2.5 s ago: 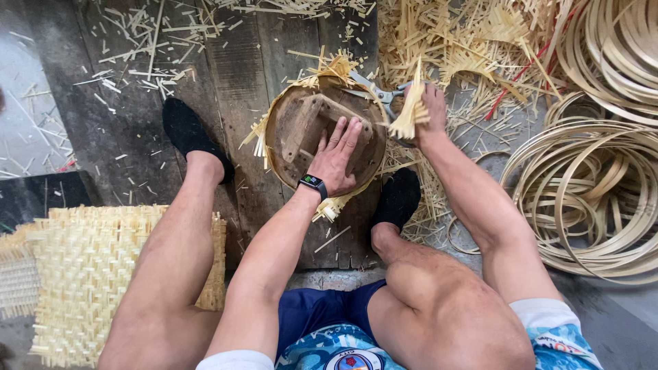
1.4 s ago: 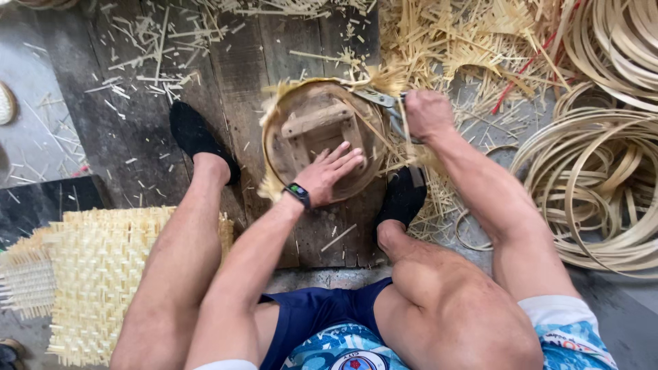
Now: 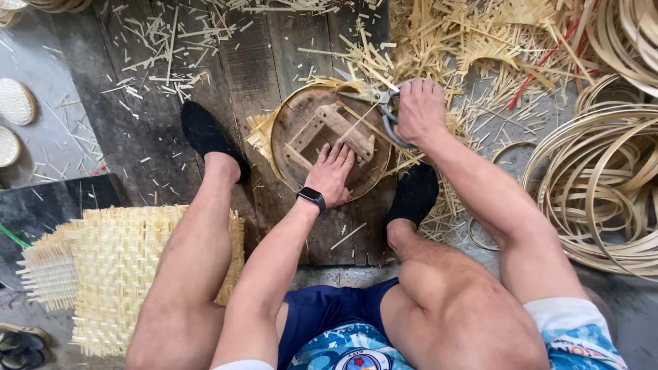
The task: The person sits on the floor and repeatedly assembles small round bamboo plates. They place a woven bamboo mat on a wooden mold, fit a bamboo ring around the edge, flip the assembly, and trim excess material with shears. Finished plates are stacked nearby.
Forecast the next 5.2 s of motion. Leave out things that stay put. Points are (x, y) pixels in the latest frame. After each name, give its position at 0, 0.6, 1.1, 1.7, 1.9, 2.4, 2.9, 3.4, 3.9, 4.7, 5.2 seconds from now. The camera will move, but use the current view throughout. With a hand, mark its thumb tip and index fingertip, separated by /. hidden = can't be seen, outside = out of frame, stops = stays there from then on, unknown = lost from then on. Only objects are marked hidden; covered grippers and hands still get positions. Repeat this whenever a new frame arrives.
metal shears: (380, 99) (380, 103) (454, 93) (411, 119) (412, 117) (412, 102) (412, 102) (409, 103) (411, 109) (409, 104) (410, 97)
left hand: (345, 190)/(351, 149) (368, 149)/(323, 120) (356, 155)/(322, 120) (379, 137)/(327, 114) (378, 138)/(327, 114) (376, 146)/(333, 113) (364, 163)/(341, 117) (346, 177)/(350, 129) (369, 142)/(326, 129) (366, 170)/(345, 128) (364, 180)/(351, 135)
right hand: (402, 109)/(416, 99) (405, 113)/(416, 104) (428, 105)/(429, 115) (431, 130)/(439, 129) (427, 125)/(439, 125) (425, 116)/(441, 104) (429, 106)/(442, 103) (423, 106)/(440, 107) (425, 107)/(438, 112) (423, 106)/(437, 106) (424, 111)/(437, 113)

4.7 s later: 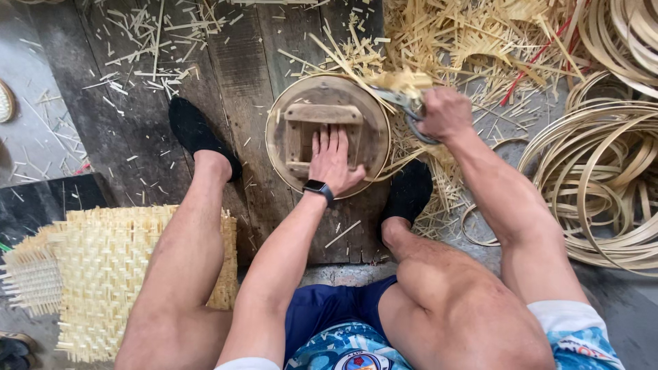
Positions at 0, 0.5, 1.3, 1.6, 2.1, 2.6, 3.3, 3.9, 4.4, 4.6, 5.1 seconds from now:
metal shears: (405, 102) (406, 94) (467, 77) stops
round wooden mold: (328, 136) (332, 137) (338, 137) (335, 137) (326, 136) (330, 110) (318, 110) (385, 153) (394, 150) (393, 156) (333, 153)
round woven bamboo plate: (328, 136) (331, 138) (332, 143) (331, 142) (327, 138) (332, 108) (287, 94) (284, 37) hidden hidden hidden
square woven bamboo mat: (121, 282) (121, 282) (121, 282) (121, 282) (121, 282) (121, 282) (121, 282) (121, 282) (121, 282) (121, 282) (129, 296)
left hand: (361, 168)/(341, 125) (359, 178)/(347, 132) (356, 87)/(348, 87) (339, 74)/(337, 82) (275, 106)/(271, 107) (308, 169)/(306, 169) (293, 158)/(276, 152) (214, 15)/(227, 9) outside outside (189, 274)/(159, 264)
right hand: (418, 104)/(432, 104) (420, 109)/(431, 111) (383, 131)/(388, 130) (383, 134)/(389, 130) (385, 147)/(388, 145) (388, 143)/(394, 143) (325, 152)/(338, 118) (455, 146)/(419, 128) (463, 143)/(431, 133) (452, 138)/(426, 124) (418, 142)/(391, 134)

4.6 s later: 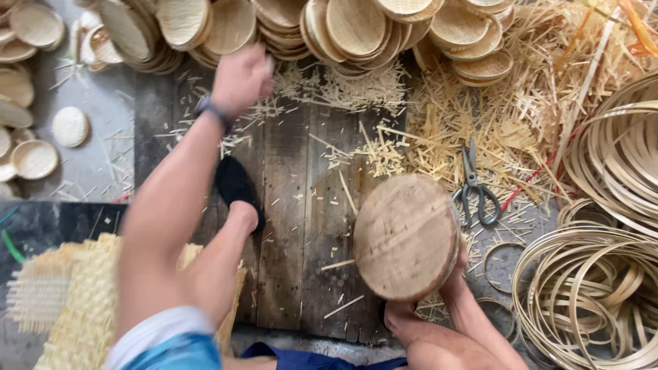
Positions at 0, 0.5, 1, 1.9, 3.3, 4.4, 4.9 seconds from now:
round wooden mold: (407, 236) (357, 223) (322, 219) (322, 219) hidden hidden hidden
square woven bamboo mat: (103, 308) (102, 325) outside outside (331, 197) (341, 198) (339, 199)
left hand: (266, 64)/(269, 67) (167, 318)/(140, 299) (194, 294)/(199, 278) outside (277, 207)/(266, 200) (288, 212)/(275, 201) (282, 199)/(253, 186)
right hand: (454, 233)/(431, 216) (426, 230)/(401, 218) (374, 249)/(363, 253) (402, 234)/(391, 234) (340, 241)/(341, 207) (392, 235)/(397, 210) (625, 358)/(626, 360)

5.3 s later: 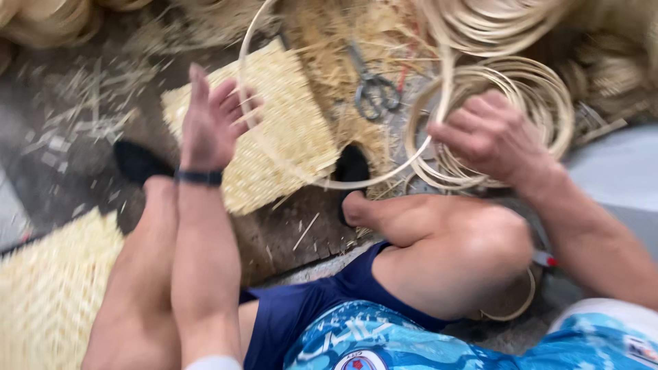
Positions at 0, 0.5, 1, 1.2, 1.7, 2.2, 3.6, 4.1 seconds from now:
square woven bamboo mat: (252, 125) (252, 125) (252, 125) (252, 125) (253, 128) (258, 126) (260, 111) (257, 125)
thin bamboo ring: (344, 82) (284, 87) (259, 110) (254, 126) (254, 128) (259, 124) (264, 114) (260, 128)
left hand: (194, 80)/(234, 87) (169, 105)/(186, 121) (163, 128)/(172, 132) (186, 143)/(178, 135) (194, 150)/(186, 145) (204, 155)/(197, 150) (218, 69)/(216, 76) (223, 68)/(225, 86)
right hand: (450, 134)/(434, 128) (362, 20)/(363, 50) (324, 82)/(324, 75) (307, 101)/(304, 89) (303, 104)/(304, 97) (307, 95)/(310, 95) (257, 178)/(238, 153) (236, 66)/(238, 70)

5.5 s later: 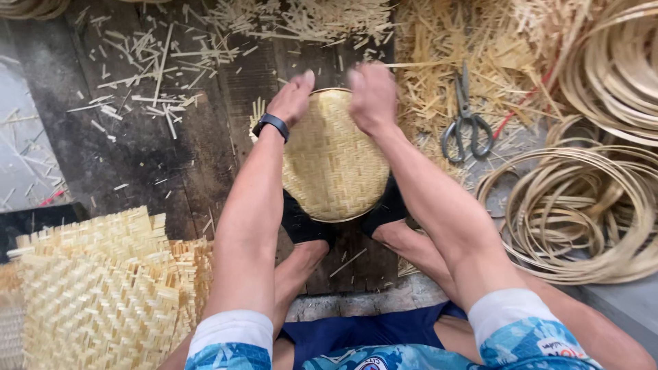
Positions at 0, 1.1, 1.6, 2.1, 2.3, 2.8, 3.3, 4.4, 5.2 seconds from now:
round wooden mold: hidden hidden hidden (348, 143) (347, 140) (349, 150) (354, 155) stops
square woven bamboo mat: (331, 154) (327, 139) (335, 141) (349, 150) (347, 145) (349, 155) (351, 155) stops
thin bamboo ring: (331, 155) (327, 141) (335, 144) (349, 149) (348, 145) (350, 154) (353, 154) (354, 162) (356, 160)
left hand: (310, 75)/(306, 77) (258, 139)/(243, 138) (256, 128)/(266, 130) (280, 138)/(275, 125) (293, 143)/(286, 129) (301, 142)/(295, 136) (307, 145)/(297, 137) (316, 142)/(305, 132) (380, 170)/(325, 145)
right hand: (343, 79)/(344, 83) (466, 152)/(481, 142) (405, 119)/(395, 123) (417, 118)/(411, 107) (409, 136)/(415, 117) (341, 204)/(346, 174) (343, 209)/(351, 189) (349, 132)/(352, 106) (447, 136)/(467, 129)

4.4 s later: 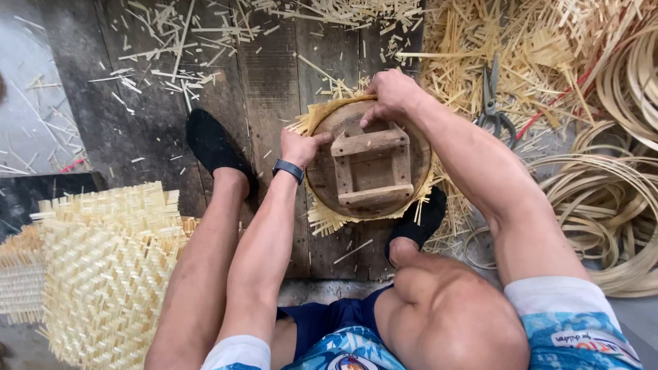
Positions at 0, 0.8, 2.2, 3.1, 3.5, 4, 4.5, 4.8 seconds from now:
metal shears: (490, 108) (488, 112) (446, 117) (425, 103) (429, 106) (419, 116) (410, 110) (434, 125)
round wooden mold: (368, 159) (367, 158) (362, 125) (365, 136) (365, 139) (354, 154) (351, 153) (350, 148)
square woven bamboo mat: (365, 159) (365, 158) (359, 127) (363, 133) (363, 137) (353, 152) (351, 152) (349, 147)
thin bamboo ring: (367, 158) (367, 158) (362, 126) (365, 135) (364, 139) (355, 153) (352, 153) (350, 148)
left hand: (329, 136)/(318, 125) (392, 170)/(336, 142) (402, 142)/(338, 104) (389, 174)/(369, 109) (376, 186)/(382, 118) (397, 152)/(354, 115) (389, 173)/(367, 120) (378, 181)/(377, 127)
right hand: (363, 127)/(369, 99) (470, 134)/(493, 128) (452, 126)/(468, 125) (443, 116)/(458, 110) (442, 115)/(461, 113) (435, 130)/(449, 123) (429, 127)/(443, 121) (439, 128)/(452, 122)

